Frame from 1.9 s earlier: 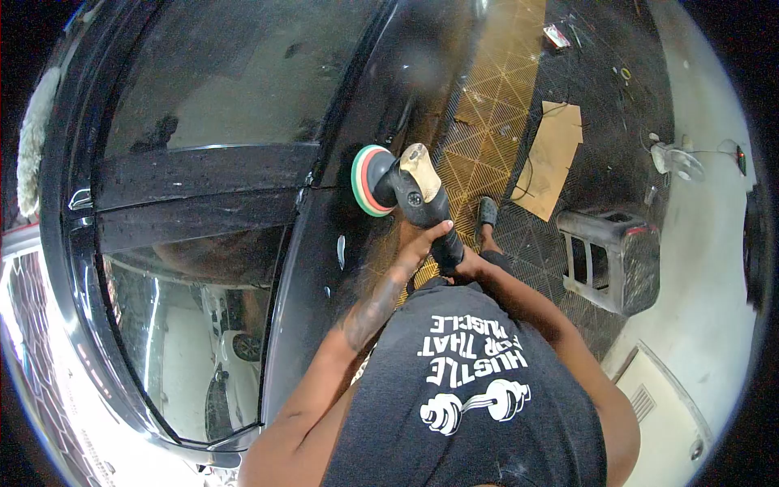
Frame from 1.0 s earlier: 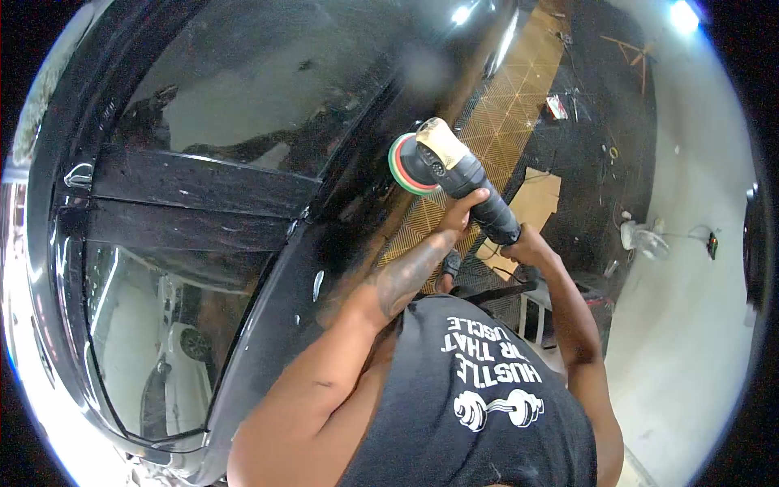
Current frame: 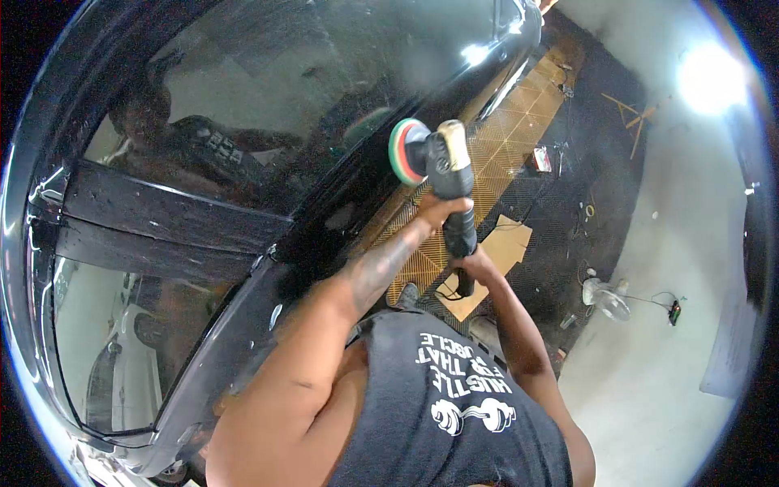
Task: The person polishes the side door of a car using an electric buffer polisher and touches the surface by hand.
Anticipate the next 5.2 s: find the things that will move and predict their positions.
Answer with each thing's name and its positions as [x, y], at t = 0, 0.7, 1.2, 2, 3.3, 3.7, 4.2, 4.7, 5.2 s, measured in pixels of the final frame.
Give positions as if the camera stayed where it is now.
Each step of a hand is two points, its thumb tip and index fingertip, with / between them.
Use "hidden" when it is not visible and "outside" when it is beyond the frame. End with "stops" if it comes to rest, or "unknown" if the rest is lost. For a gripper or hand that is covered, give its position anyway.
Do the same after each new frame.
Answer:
electric buffer polisher with green pad: [448, 177] [390, 241] [436, 173] [388, 227] [453, 167] [476, 138] [445, 181] [414, 221] [465, 146]
left hand: [469, 202]/[464, 189] [422, 270]/[415, 247] [457, 205]/[449, 193] [397, 267]/[389, 244] [471, 191]/[467, 186] [493, 161]/[489, 166] [460, 209]/[455, 199] [438, 247]/[429, 223] [492, 161]/[486, 150]
right hand: [451, 264]/[455, 256] [424, 303]/[424, 287] [424, 264]/[424, 254] [355, 317]/[357, 304] [456, 249]/[461, 247] [468, 216]/[469, 216] [437, 262]/[440, 252] [431, 286]/[436, 269] [471, 221]/[475, 215]

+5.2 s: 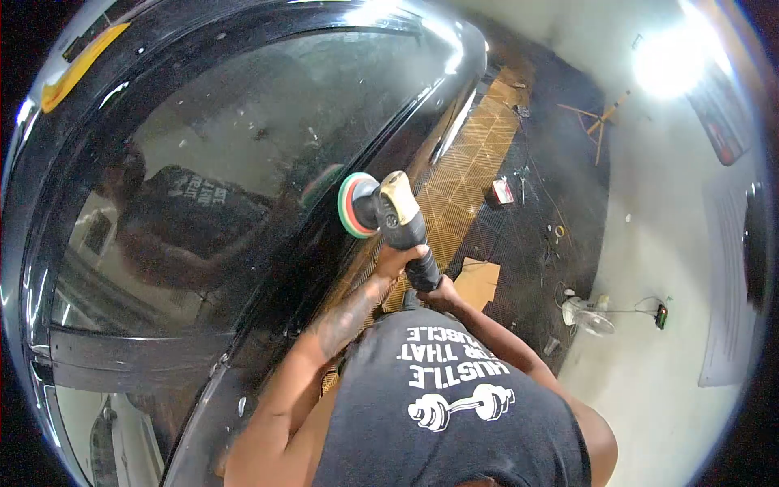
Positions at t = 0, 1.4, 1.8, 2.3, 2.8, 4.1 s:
electric buffer polisher with green pad: [400, 224] [348, 296] [385, 236] [438, 168] [388, 237] [424, 183]
left hand: [423, 247]/[417, 232] [380, 323]/[371, 302] [418, 257]/[404, 233] [455, 185]/[453, 195] [415, 256]/[405, 239] [447, 199]/[442, 196]
right hand: [419, 295]/[424, 286] [392, 342]/[393, 329] [413, 298]/[414, 288] [430, 238]/[430, 234] [392, 304]/[392, 293] [426, 256]/[426, 250]

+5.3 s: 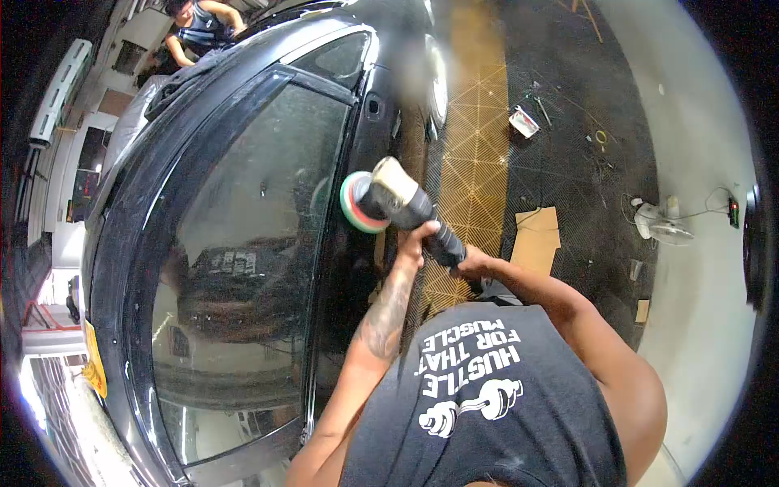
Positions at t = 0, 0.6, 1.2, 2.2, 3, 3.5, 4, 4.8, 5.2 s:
electric buffer polisher with green pad: [405, 205] [406, 237] [389, 332] [412, 161] [394, 285] [413, 216] [398, 273] [387, 338] [396, 295]
left hand: [434, 226]/[432, 215] [428, 267]/[427, 251] [414, 358]/[399, 336] [431, 182]/[431, 181] [424, 307]/[413, 288] [436, 243]/[436, 234] [425, 294]/[414, 274] [419, 358]/[398, 331] [425, 316]/[411, 293]
right hand: [450, 273]/[450, 264] [444, 301]/[442, 290] [443, 361]/[441, 346] [439, 237]/[447, 239] [450, 328]/[453, 314] [450, 286]/[455, 278] [601, 454]/[610, 451] unknown

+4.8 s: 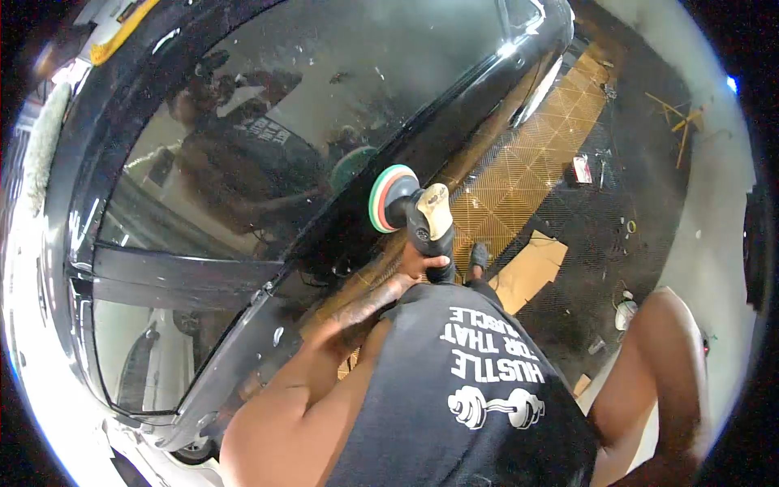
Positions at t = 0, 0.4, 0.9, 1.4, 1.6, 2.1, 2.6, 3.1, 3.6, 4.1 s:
electric buffer polisher with green pad: [428, 226] [454, 196] [491, 145] [517, 115] [515, 122] [460, 180] [453, 199] [497, 149] [516, 127] [518, 115]
left hand: [450, 262]/[440, 228] [471, 230]/[465, 206] [504, 175]/[500, 159] [517, 152]/[516, 156] [513, 160]/[511, 167] [487, 205]/[483, 191] [493, 222]/[492, 204] [527, 170]/[519, 157] [543, 140]/[537, 131] [546, 133]/[540, 123]

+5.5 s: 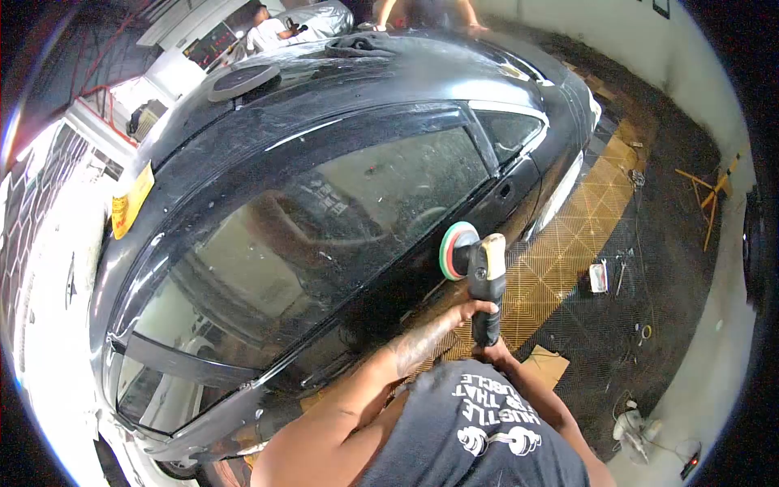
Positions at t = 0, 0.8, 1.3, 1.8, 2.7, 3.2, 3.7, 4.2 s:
electric buffer polisher with green pad: [484, 278] [378, 368] [422, 339] [485, 281] [368, 359] [423, 323] [495, 270] [430, 335]
left hand: [492, 308]/[495, 294] [392, 400]/[394, 376] [431, 370]/[434, 348] [478, 320]/[481, 315] [426, 373]/[431, 359] [441, 356]/[445, 340] [497, 303]/[498, 309] [431, 369]/[434, 342]
right hand: [473, 347]/[475, 336] [404, 413]/[413, 396] [428, 391]/[433, 378] [464, 357]/[467, 347] [418, 394]/[424, 383] [440, 383]/[444, 369] [468, 354]/[469, 338] [435, 379]/[428, 371]

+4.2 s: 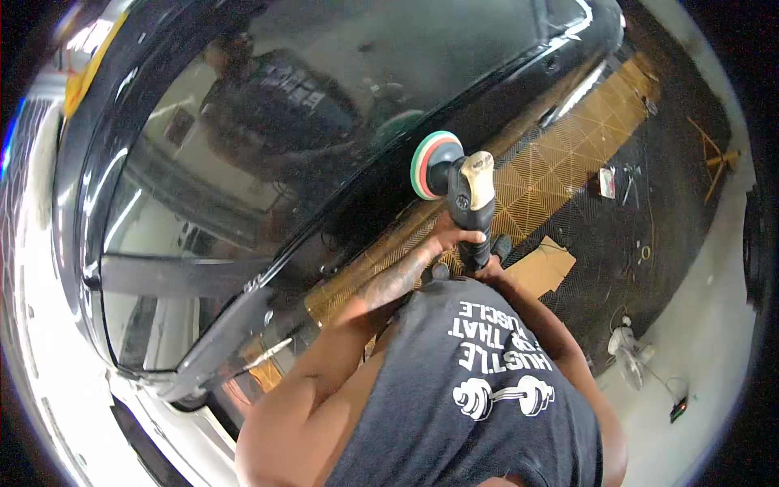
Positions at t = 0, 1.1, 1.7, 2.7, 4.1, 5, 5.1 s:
electric buffer polisher with green pad: [470, 202] [411, 252] [381, 283] [338, 295] [320, 307] [391, 271] [405, 257]
left hand: [483, 239]/[481, 208] [418, 296]/[419, 255] [393, 324]/[393, 290] [341, 345]/[344, 309] [328, 349]/[330, 322] [372, 331]/[382, 306] [389, 318]/[401, 289]
right hand: [470, 256]/[462, 247] [430, 303]/[434, 283] [401, 319]/[398, 311] [347, 340]/[351, 324] [340, 349]/[341, 333] [390, 331]/[403, 323] [394, 321]/[414, 313]

